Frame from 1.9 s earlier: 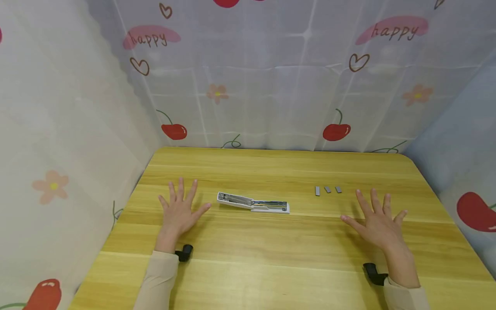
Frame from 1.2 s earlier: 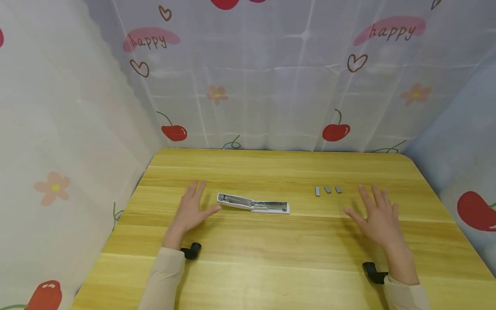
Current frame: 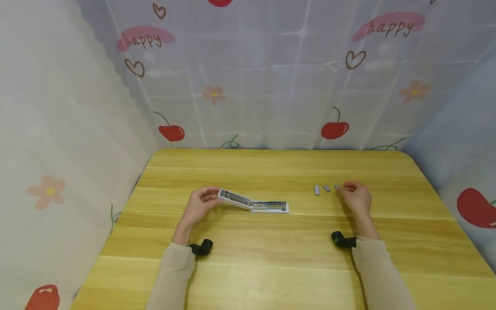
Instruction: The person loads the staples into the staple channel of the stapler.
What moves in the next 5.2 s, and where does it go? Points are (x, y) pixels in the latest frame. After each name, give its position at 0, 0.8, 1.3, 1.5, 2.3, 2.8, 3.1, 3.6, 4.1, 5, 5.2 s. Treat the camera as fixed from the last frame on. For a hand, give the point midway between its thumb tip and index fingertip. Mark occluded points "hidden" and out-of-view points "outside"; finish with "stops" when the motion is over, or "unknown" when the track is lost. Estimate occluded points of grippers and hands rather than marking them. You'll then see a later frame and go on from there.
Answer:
short staple strip: (338, 188) (337, 188) (337, 188) (338, 187) (342, 181) (317, 180) (300, 182) (279, 190) (269, 199) (266, 202) (266, 202)
right hand: (343, 186) (341, 189) (342, 189) (342, 188) (345, 182) (321, 181) (304, 183) (283, 192) (270, 200) stops

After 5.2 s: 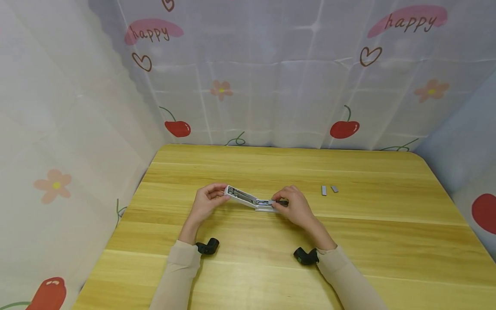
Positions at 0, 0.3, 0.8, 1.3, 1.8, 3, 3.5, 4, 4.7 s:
right hand: (274, 202) (274, 203) (272, 203) (270, 203) (269, 203) (323, 182) (342, 183) (341, 187) (338, 189)

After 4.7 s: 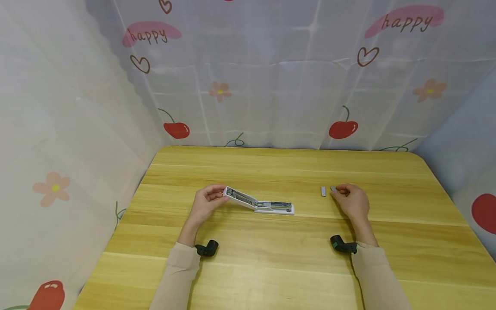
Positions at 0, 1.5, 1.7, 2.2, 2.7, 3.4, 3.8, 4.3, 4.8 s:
short staple strip: (334, 189) (336, 187) (336, 186) (330, 183) (318, 183) (290, 191) (281, 196) (278, 201) (277, 203)
right hand: (337, 189) (341, 188) (340, 187) (335, 184) (321, 183) (294, 191) (285, 196) (281, 201) (280, 203)

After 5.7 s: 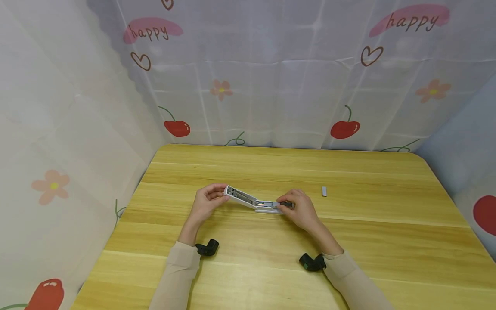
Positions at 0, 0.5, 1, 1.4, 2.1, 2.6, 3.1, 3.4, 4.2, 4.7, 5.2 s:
long staple strip: (324, 191) (324, 191) (324, 191) (324, 191) (324, 191) (324, 191) (325, 190) (325, 190) (324, 188) (319, 187) (302, 192)
right hand: (279, 204) (278, 204) (277, 204) (281, 201) (319, 185) (328, 189) (327, 192) (328, 192) (331, 191) (323, 190) (307, 194)

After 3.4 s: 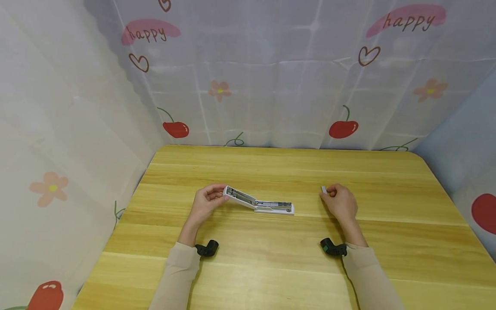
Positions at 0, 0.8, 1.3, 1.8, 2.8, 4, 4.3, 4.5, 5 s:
long staple strip: (324, 189) (323, 188) (318, 187) (300, 192) (285, 203) stops
right hand: (327, 192) (329, 191) (322, 189) (306, 194) (289, 204) stops

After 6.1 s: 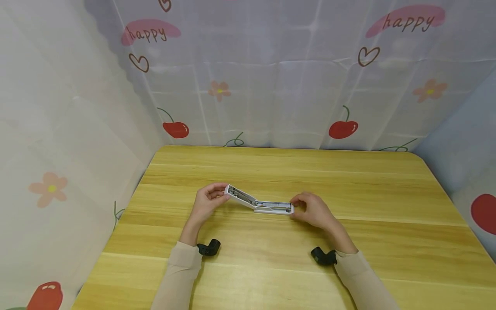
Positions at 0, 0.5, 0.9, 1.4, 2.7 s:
white stapler: (257, 205) (258, 205) (259, 204) (263, 204) (279, 204)
left hand: (231, 192) (234, 191) (239, 188) (250, 186) (290, 198)

